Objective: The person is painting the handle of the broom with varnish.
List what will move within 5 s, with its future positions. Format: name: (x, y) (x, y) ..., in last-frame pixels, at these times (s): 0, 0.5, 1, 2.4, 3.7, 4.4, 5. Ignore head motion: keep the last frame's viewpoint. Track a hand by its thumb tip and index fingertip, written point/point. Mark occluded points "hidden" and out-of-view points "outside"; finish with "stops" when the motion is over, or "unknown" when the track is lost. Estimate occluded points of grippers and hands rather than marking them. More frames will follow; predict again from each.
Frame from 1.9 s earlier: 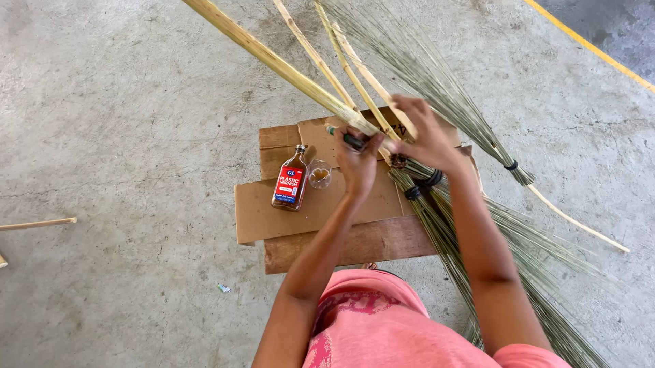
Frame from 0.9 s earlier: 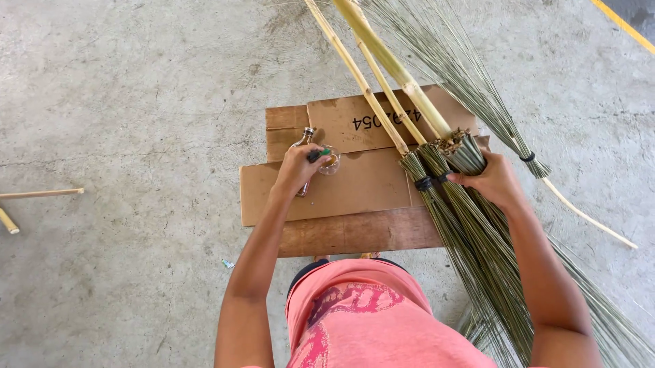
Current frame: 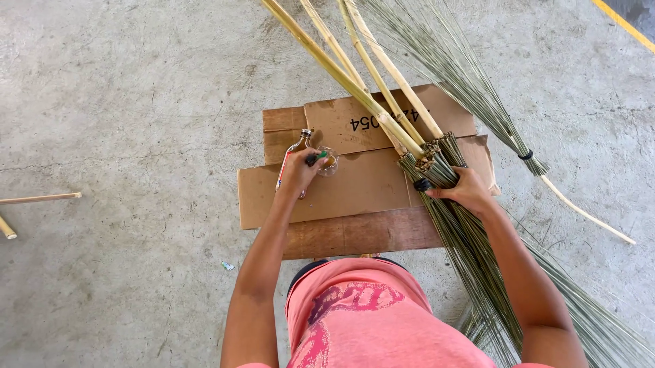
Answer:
broom with green bamboo handle: (435, 170) (426, 168) (423, 170) (416, 172) (415, 173) (413, 171) (406, 175)
green-handled paintbrush: (317, 157) (304, 153) (303, 143) (318, 121) (304, 126) (314, 147) (341, 151)
left hand: (326, 158)/(320, 153) (305, 152)/(302, 152) (295, 142)/(298, 143) (330, 112)/(325, 122) (314, 131)/(315, 141) (316, 142)/(312, 147) (354, 139)/(344, 152)
right hand: (429, 198)/(440, 183) (420, 193)/(433, 175) (419, 196)/(436, 171) (417, 191)/(432, 164) (421, 200)/(418, 169) (408, 193)/(424, 157) (400, 198)/(415, 162)

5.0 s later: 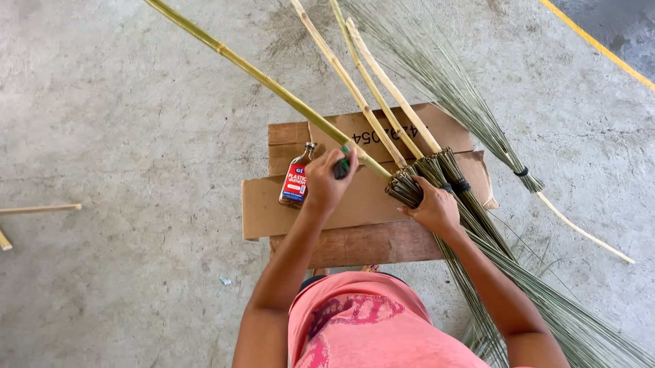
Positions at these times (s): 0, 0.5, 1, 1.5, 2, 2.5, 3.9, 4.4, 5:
broom with green bamboo handle: (404, 189) (404, 191) (403, 195) (402, 186) (414, 179) (419, 179) (402, 184) stops
green-handled paintbrush: (343, 163) (328, 152) (326, 160) (311, 167) (361, 155) (302, 152) (328, 162) (328, 165) (333, 165)
left hand: (355, 152)/(345, 164) (342, 145)/(336, 159) (340, 150)/(332, 163) (327, 170)/(325, 170) (380, 155)/(373, 159) (314, 157)/(305, 149) (340, 157)/(333, 159) (338, 163)/(333, 163) (344, 162)/(339, 163)
right hand: (398, 211)/(413, 177) (399, 214)/(413, 178) (398, 221)/(411, 182) (405, 204)/(406, 176) (400, 200)/(415, 159) (404, 199)/(416, 160) (389, 205)/(406, 174) (395, 200)/(399, 187) (397, 203)/(400, 185)

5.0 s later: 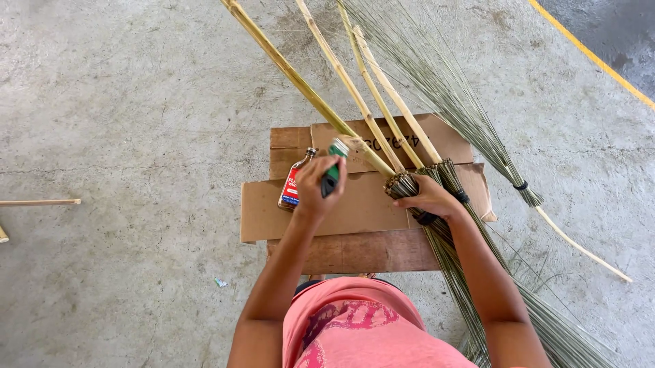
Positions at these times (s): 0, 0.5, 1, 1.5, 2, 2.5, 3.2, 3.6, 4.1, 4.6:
broom with green bamboo handle: (403, 188) (413, 186) (412, 189) (411, 189) (408, 191) (404, 192) stops
green-handled paintbrush: (334, 166) (299, 153) (319, 162) (316, 159) (309, 162) (344, 167) (356, 166) (370, 177) (360, 175) (365, 175)
left hand: (345, 163)/(339, 163) (304, 154)/(303, 150) (323, 165)/(321, 159) (319, 161)/(316, 155) (309, 164)/(308, 158) (351, 171)/(346, 170) (364, 171)/(359, 168) (378, 180)/(373, 177) (366, 176)/(360, 174) (374, 178)/(369, 176)
right hand: (395, 206)/(399, 188) (409, 193)/(410, 178) (408, 207)/(422, 180) (407, 204)/(423, 180) (401, 212)/(416, 181) (397, 214)/(410, 182) (399, 213)/(404, 193) (395, 212)/(407, 183) (404, 214)/(413, 190) (406, 199)/(411, 180)

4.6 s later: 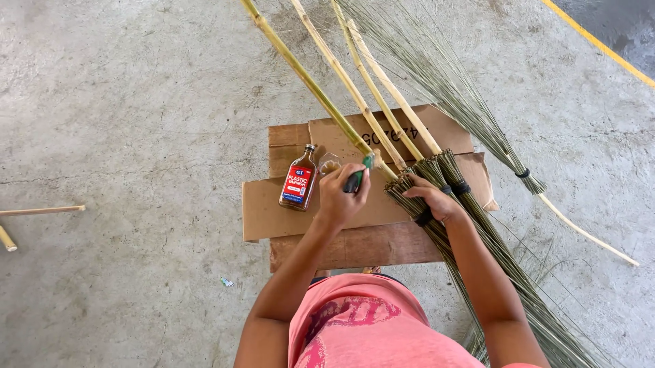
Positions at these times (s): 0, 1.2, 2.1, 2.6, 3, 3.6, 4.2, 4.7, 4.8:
broom with green bamboo handle: (404, 191) (403, 187) (404, 185) (404, 184) (403, 186) (411, 189) (423, 182) (443, 169) (438, 175)
green-handled paintbrush: (361, 172) (345, 151) (353, 151) (372, 155) (334, 138) (344, 170) (328, 166) (336, 175) (338, 172)
left hand: (371, 174)/(365, 173) (355, 154)/(348, 154) (365, 146)/(357, 150) (387, 151)/(377, 151) (345, 133)/(342, 135) (347, 170)/(342, 174) (328, 172)/(318, 169) (332, 181)/(326, 178) (335, 178)/(326, 174)
right hand: (405, 193)/(409, 174) (390, 205)/(409, 173) (393, 205)/(407, 170) (393, 203)/(408, 169) (392, 197)/(409, 169) (405, 207)/(402, 178) (424, 170)/(421, 160) (438, 164)/(448, 143) (435, 170)/(436, 153)

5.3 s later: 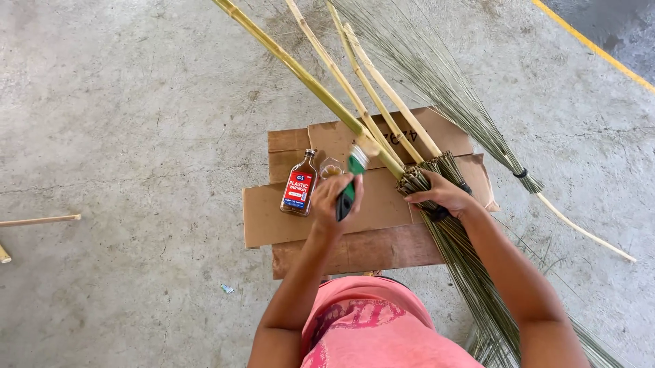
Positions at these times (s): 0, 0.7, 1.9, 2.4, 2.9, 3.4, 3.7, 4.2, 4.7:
broom with green bamboo handle: (414, 185) (400, 184) (395, 185) (395, 184) (397, 185) (400, 186) (393, 184) (395, 177) (406, 169)
green-handled paintbrush: (353, 176) (354, 172) (344, 158) (356, 173) (355, 179) (304, 150) (329, 174) (358, 178) (321, 192)
left hand: (360, 178)/(353, 179) (362, 174)/(355, 176) (357, 152)/(348, 158) (370, 167)/(361, 173) (368, 175)/(361, 177) (310, 166)/(300, 159) (340, 183)/(341, 182) (385, 184)/(368, 180) (323, 184)/(318, 177)
right hand: (407, 201)/(411, 176) (392, 203)/(402, 169) (390, 203)/(398, 166) (391, 203)/(399, 168) (399, 190)/(393, 181) (400, 205)/(394, 182) (396, 202)/(397, 171) (391, 201)/(408, 165) (402, 199)/(419, 159)

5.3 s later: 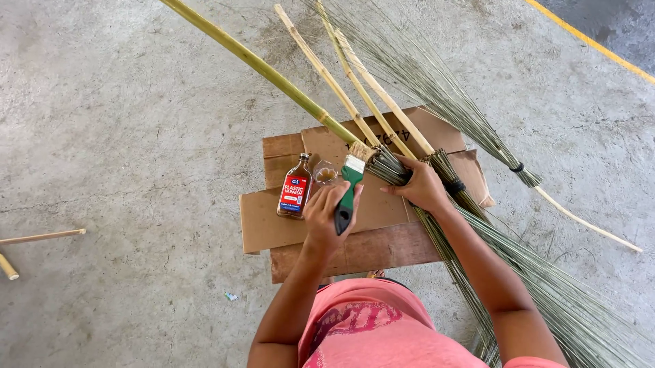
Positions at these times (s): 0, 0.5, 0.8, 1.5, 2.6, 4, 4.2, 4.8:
broom with green bamboo handle: (389, 167) (384, 166) (386, 167) (384, 166) (386, 167) (386, 178) stops
green-handled paintbrush: (350, 184) (348, 173) (352, 174) (325, 165) (340, 185) (343, 199) (310, 172) (325, 205)
left hand: (360, 187)/(348, 184) (360, 178)/(351, 179) (365, 179)/(357, 176) (335, 167)/(332, 167) (347, 186)/(344, 188) (349, 203)/(345, 204) (322, 180)/(317, 173) (322, 215)/(325, 203)
right hand: (382, 194)/(397, 154) (380, 196)/(394, 154) (378, 196)/(393, 155) (395, 182)/(399, 166) (399, 182)/(396, 164) (399, 202)/(393, 176) (401, 201)/(396, 175) (401, 205)/(397, 180)

